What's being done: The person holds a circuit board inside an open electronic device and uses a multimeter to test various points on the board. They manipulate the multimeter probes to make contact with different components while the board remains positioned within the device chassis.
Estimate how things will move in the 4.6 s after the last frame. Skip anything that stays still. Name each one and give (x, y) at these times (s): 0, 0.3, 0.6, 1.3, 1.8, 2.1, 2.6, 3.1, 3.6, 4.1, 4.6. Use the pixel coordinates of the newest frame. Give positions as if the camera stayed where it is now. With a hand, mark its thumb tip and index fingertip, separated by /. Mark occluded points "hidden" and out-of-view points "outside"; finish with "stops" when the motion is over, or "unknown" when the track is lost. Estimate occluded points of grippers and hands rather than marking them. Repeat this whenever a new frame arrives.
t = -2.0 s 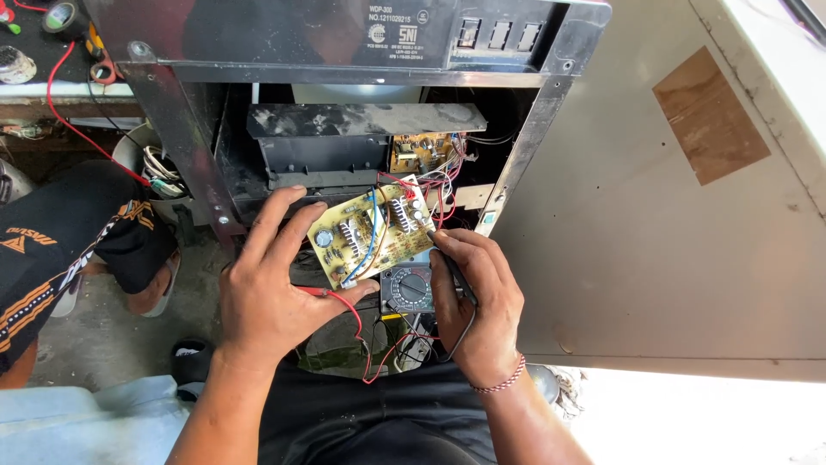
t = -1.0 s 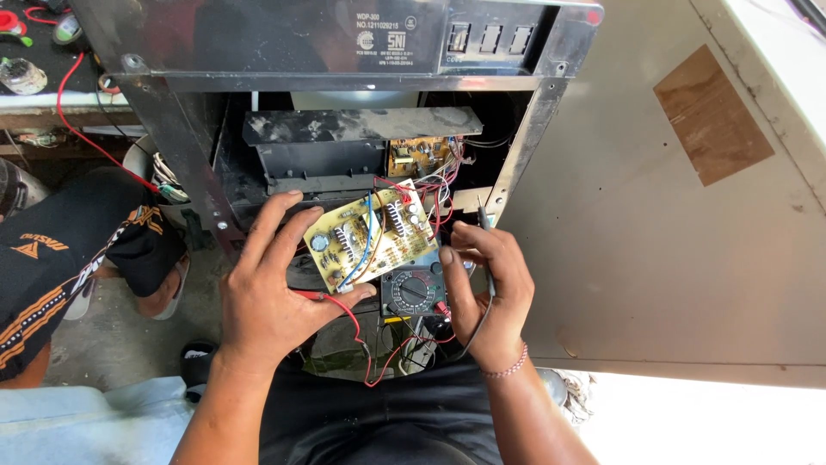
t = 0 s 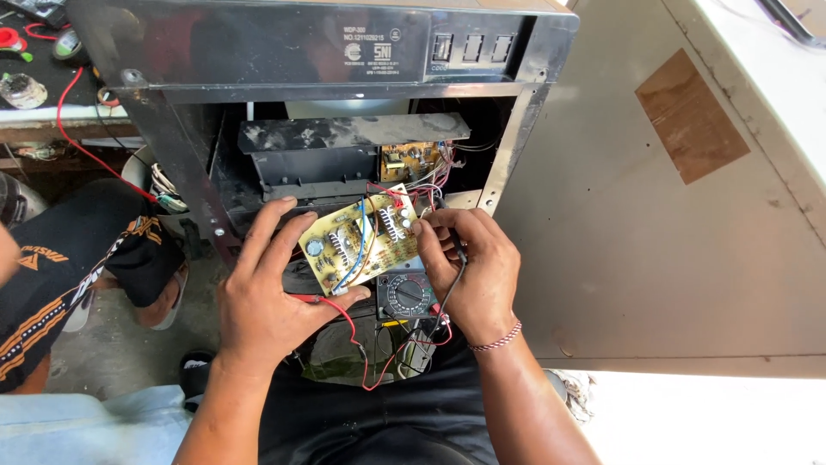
black multimeter probe: (457, 243) (459, 242) (463, 236) (463, 218) (433, 208) (442, 196) (440, 193) (415, 175) (415, 179) (429, 192) (437, 194)
right hand: (419, 224)/(424, 232) (422, 228)/(427, 231) (427, 227)/(435, 224) (436, 212)/(433, 201) (398, 209)/(392, 199) (413, 203)/(404, 188) (416, 191)/(413, 187) (407, 195)/(382, 186) (414, 190)/(385, 186) (411, 191)/(391, 184) (409, 188)/(393, 186)

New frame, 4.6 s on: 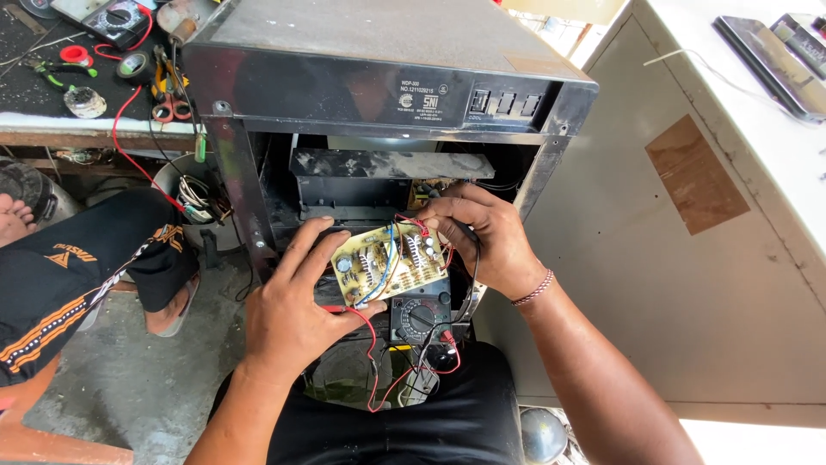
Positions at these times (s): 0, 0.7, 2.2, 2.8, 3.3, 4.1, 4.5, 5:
black multimeter probe: (462, 225) hidden (464, 226) (469, 228) (469, 225) (569, 246) (490, 413) (472, 442)
left hand: (379, 305)/(346, 238) (378, 305)/(346, 239) (390, 317)/(355, 234) (384, 314)/(369, 240) (376, 302)/(367, 224) stops
right hand: (437, 217)/(422, 215) (426, 226)/(409, 216) (434, 219)/(420, 217) (437, 219)/(421, 214) (437, 211)/(422, 206) (545, 247)/(541, 243) (454, 442)/(470, 431) (470, 450)/(456, 450)

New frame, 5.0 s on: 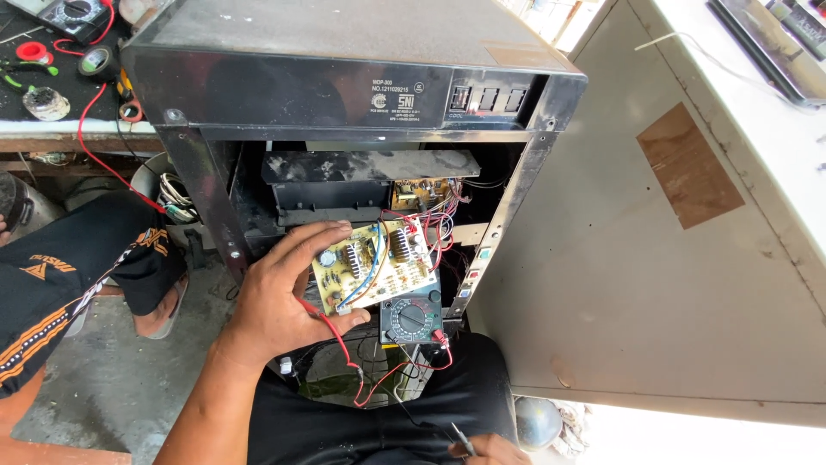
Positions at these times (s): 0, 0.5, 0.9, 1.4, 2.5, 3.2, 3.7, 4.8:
black multimeter probe: (465, 442) (464, 381) (495, 296) (478, 287) (471, 254) (475, 257) (479, 260) (464, 281)
right hand: (463, 451)/(449, 451) (456, 393)/(439, 377) (446, 301)/(465, 291) (436, 287)/(451, 280) (445, 266)/(442, 258) (443, 263)/(445, 257) (450, 261)/(448, 256) (424, 284)/(434, 272)

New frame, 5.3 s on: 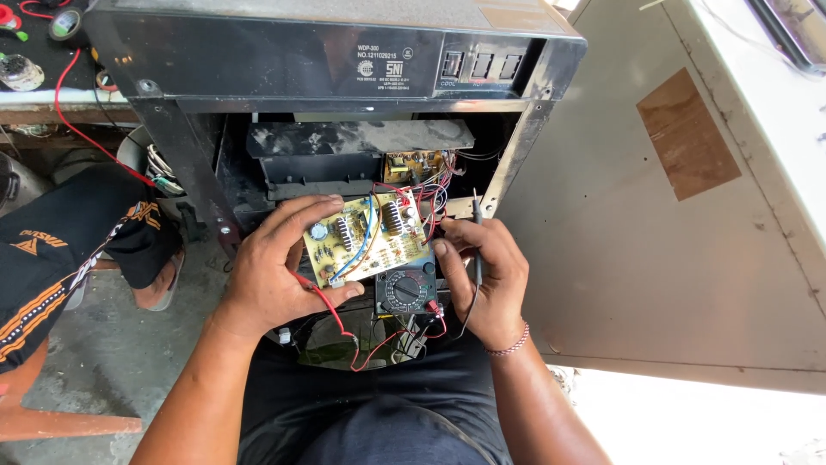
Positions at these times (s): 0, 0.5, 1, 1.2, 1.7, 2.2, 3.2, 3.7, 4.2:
black multimeter probe: (476, 240) (467, 226) (438, 190) (421, 182) (421, 182) (435, 185) (464, 193) (480, 197) (488, 219)
red wire connector: (404, 200) (404, 200) (406, 202) (405, 204) (406, 204) (406, 204) (424, 196) (442, 203) (435, 195)
left hand: (360, 288)/(338, 204) (361, 288)/(342, 204) (357, 289)/(344, 204) (356, 289)/(343, 207) (357, 289)/(342, 205) (354, 287)/(343, 202) (357, 290)/(344, 205) (358, 287)/(341, 202) (354, 268)/(336, 195)
right hand: (440, 243)/(445, 228) (433, 226)/(439, 228) (418, 191)/(409, 181) (411, 191)/(396, 188) (412, 189)/(395, 190) (406, 189)/(390, 184) (434, 197)/(428, 193) (451, 197)/(447, 188) (453, 229)/(459, 212)

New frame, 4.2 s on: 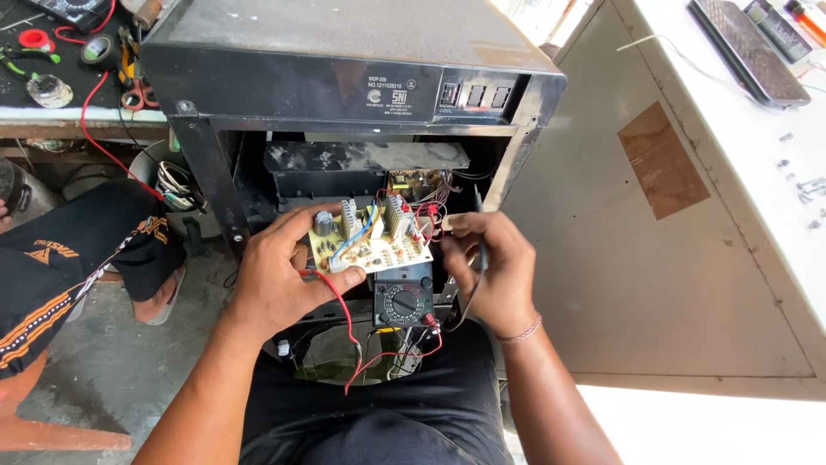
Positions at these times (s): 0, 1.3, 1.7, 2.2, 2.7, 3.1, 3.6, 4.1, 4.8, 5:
yellow circuit board: (369, 239) (368, 211) (367, 211) (366, 209) (364, 216) (365, 218) (355, 223) (355, 246) stops
black multimeter probe: (481, 232) (464, 242) (458, 239) (488, 256) (475, 245) (477, 251) (469, 274) (500, 264) (420, 218) (420, 217)
red multimeter probe: (308, 274) (300, 217) (297, 217) (295, 216) (295, 221) (298, 224) (295, 236) (298, 295) stops
red wire connector: (434, 211) (432, 238) (429, 238) (467, 238) (451, 219) (467, 216) (434, 285) (419, 270) stops
left hand: (357, 274)/(342, 207) (358, 202)/(337, 196) (356, 200)/(337, 197) (350, 200)/(332, 195) (355, 202)/(337, 197) (358, 212)/(342, 201) (343, 228)/(328, 196) (346, 292)/(324, 205) (341, 299)/(332, 222) (342, 299)/(330, 221)
right hand: (449, 241)/(455, 225) (432, 245)/(432, 241) (438, 244)/(429, 244) (463, 252)/(461, 255) (449, 239)/(447, 240) (449, 245)/(450, 246) (442, 277)/(440, 269) (471, 260)/(468, 250) (389, 224)/(389, 210) (389, 222)/(389, 209)

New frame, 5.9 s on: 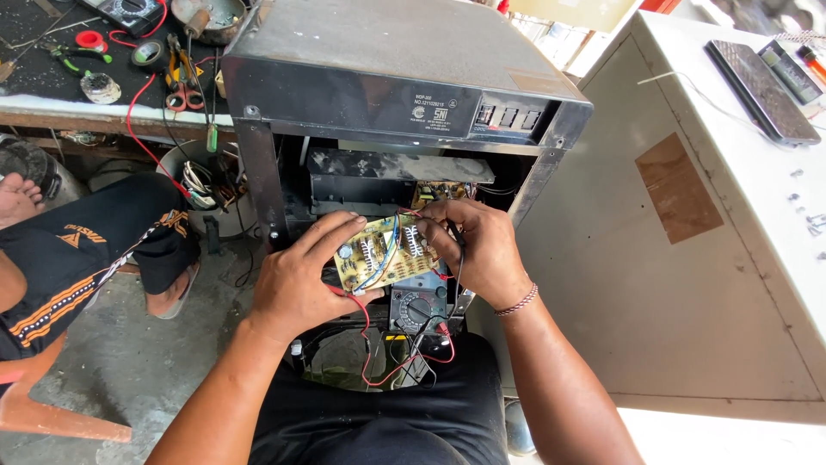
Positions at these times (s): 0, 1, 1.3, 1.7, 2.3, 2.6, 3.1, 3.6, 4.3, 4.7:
black multimeter probe: (453, 232) (448, 229) (454, 221) (452, 208) (468, 228) (463, 231) (472, 236) (473, 250) stops
left hand: (374, 296)/(366, 224) (373, 294)/(367, 221) (371, 295)/(366, 221) (370, 296)/(365, 222) (370, 289)/(367, 222) (370, 284)/(366, 221) stops
right hand: (421, 222)/(419, 214) (420, 216)/(410, 210) (427, 214)/(419, 207) (425, 209)/(425, 204) (438, 229)/(435, 209) (427, 219)/(423, 211) (456, 226)/(444, 206) (451, 243)/(450, 230) (446, 240)/(442, 230) (443, 239)/(440, 229)

